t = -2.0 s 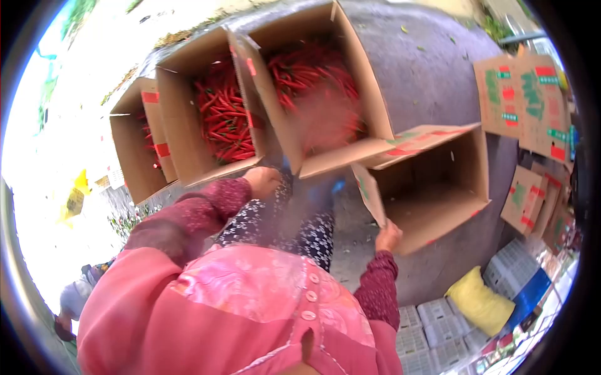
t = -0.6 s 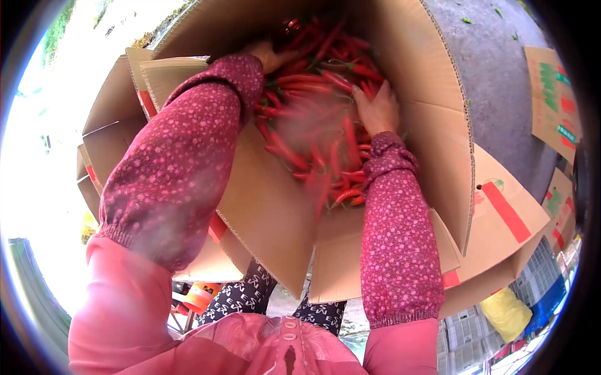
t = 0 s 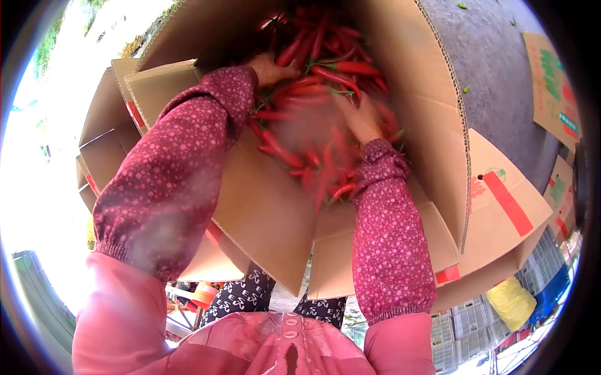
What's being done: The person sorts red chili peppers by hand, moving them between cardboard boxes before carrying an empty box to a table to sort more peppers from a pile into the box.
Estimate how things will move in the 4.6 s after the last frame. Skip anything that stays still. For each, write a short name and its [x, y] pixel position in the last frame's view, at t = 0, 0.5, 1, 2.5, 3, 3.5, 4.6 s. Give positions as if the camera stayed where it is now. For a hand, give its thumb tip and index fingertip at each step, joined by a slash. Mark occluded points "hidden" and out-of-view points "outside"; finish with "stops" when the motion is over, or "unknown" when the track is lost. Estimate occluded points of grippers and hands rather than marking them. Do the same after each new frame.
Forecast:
handful of red chili peppers: [315, 84] [312, 79] [316, 81] hidden [478, 298] hidden hidden
left hand: [301, 73]/[288, 58] [313, 78]/[295, 71] [329, 79]/[297, 74] unknown
right hand: [334, 96]/[355, 91] [315, 84]/[328, 84] [323, 86]/[318, 87] outside [470, 301]/[476, 286] [454, 264]/[452, 236] [375, 149]/[393, 162]

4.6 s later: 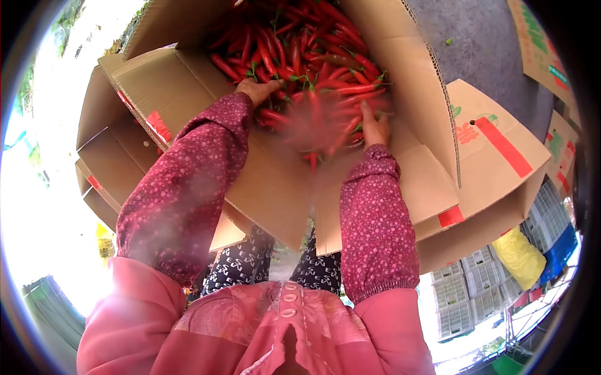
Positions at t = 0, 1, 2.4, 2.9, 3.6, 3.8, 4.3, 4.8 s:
handful of red chili peppers: hidden [318, 104] [320, 102] [319, 100] [325, 91] [317, 115] [497, 369] [504, 301]
left hand: [283, 84]/[256, 85] [292, 86]/[291, 86] [321, 132]/[299, 84] [323, 124]/[301, 81] [332, 142]/[306, 71] [318, 164]/[306, 76] unknown
right hand: [360, 101]/[382, 114] [351, 95]/[354, 97] [321, 101]/[327, 92] [318, 102]/[325, 85] [316, 113]/[330, 74] [311, 143]/[322, 90] unknown

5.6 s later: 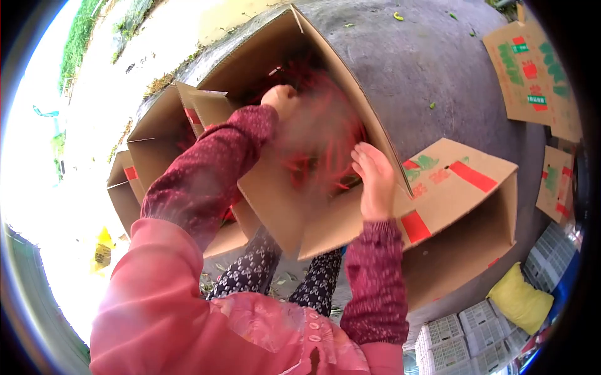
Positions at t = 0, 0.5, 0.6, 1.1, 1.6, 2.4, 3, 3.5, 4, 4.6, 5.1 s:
handful of red chili peppers: hidden hidden hidden hidden [321, 105] [321, 110] [302, 135] [458, 287] hidden hidden hidden
left hand: [302, 103]/[297, 97] [321, 69]/[315, 54] [325, 71]/[320, 54] [315, 91]/[314, 78] [314, 98]/[321, 74] [326, 118]/[328, 98] [286, 157]/[295, 120] [436, 313]/[463, 281] [410, 247]/[420, 236] [304, 135]/[298, 120] [325, 177]/[331, 164]
right hand: [366, 156]/[364, 147] [350, 124]/[366, 127] [347, 126]/[366, 127] [335, 120]/[344, 125] [334, 111]/[331, 116] [330, 107]/[321, 107] [301, 142]/[310, 124] [447, 316]/[449, 294] [441, 269]/[443, 263] [397, 272]/[399, 265] [392, 273]/[394, 267]

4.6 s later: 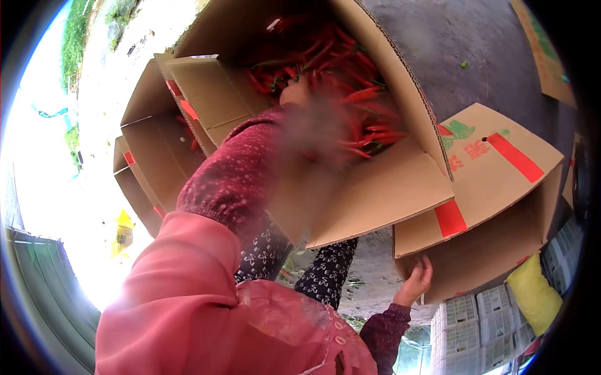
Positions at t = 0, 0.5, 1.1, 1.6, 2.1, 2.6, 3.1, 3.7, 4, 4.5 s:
open cardboard box: [479, 208] [482, 219] [474, 229] [473, 213] [483, 223] [488, 236] [487, 247] [478, 267] [454, 333] [406, 350]
left hand: [311, 94]/[302, 76] [324, 151]/[333, 131] [404, 210]/[418, 192] [343, 133]/[339, 104] [324, 127]/[322, 105] [352, 131]/[355, 122] [490, 237]/[487, 212] [481, 255]/[472, 241] [459, 339]/[456, 325] outside/[419, 374]
right hand: [419, 263]/[423, 255] [414, 264]/[417, 256] [416, 270]/[418, 260] [408, 270]/[409, 263] [428, 295]/[425, 291] [419, 309]/[408, 306] [433, 308]/[431, 302] [438, 320]/[434, 316] [396, 357]/[392, 354] [344, 374]/[346, 368]

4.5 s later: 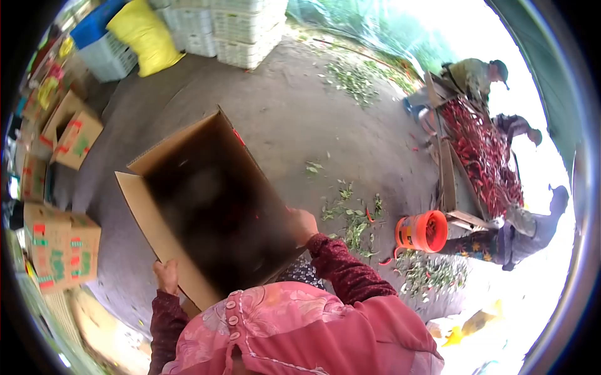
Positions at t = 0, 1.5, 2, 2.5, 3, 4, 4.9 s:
open cardboard box: [211, 214] [396, 112] [401, 119] [404, 125] [405, 126] [433, 115] [434, 116]
left hand: [170, 259]/[171, 266] [378, 99]/[375, 100] [390, 108]/[389, 109] [388, 117]/[385, 119] [394, 116]/[392, 117] [447, 140]/[446, 141] [398, 77]/[396, 77]
right hand: [285, 216]/[286, 215] [422, 133]/[420, 135] [424, 144]/[424, 147] [426, 151]/[428, 157] [420, 161]/[420, 164] [446, 133]/[444, 133] [459, 148]/[457, 148]

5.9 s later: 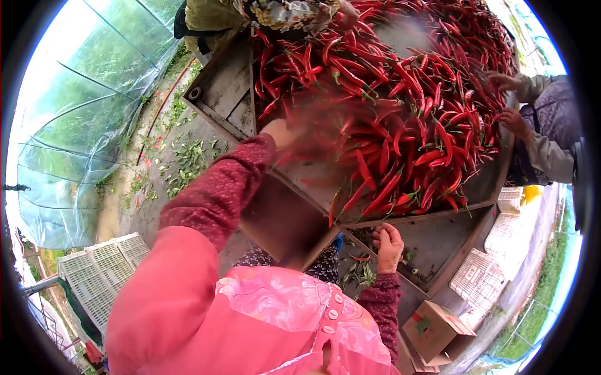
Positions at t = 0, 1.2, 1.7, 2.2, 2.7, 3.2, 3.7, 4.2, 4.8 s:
red chili pepper: hidden [345, 175] [363, 212] [354, 210] [358, 197] [382, 187] [393, 163] hidden hidden
red chili pepper: hidden hidden hidden [269, 73] [308, 108] [331, 139] [335, 126] hidden hidden
handful of red chili peppers: hidden hidden hidden hidden hidden hidden hidden [380, 126] [343, 163]
left hand: [302, 126]/[287, 125] [331, 198]/[329, 204] [308, 98]/[310, 93] [274, 77]/[271, 75] [307, 100]/[314, 101] [339, 132]/[334, 122] [344, 116]/[343, 105] [365, 109]/[375, 77] [318, 180]/[334, 166]
right hand: [384, 231]/[383, 224] [345, 184]/[338, 175] [370, 220]/[361, 215] [359, 217]/[354, 210] [362, 207]/[356, 198] [384, 197]/[381, 182] [386, 179]/[391, 168] [390, 135]/[408, 122] [341, 191]/[340, 181]

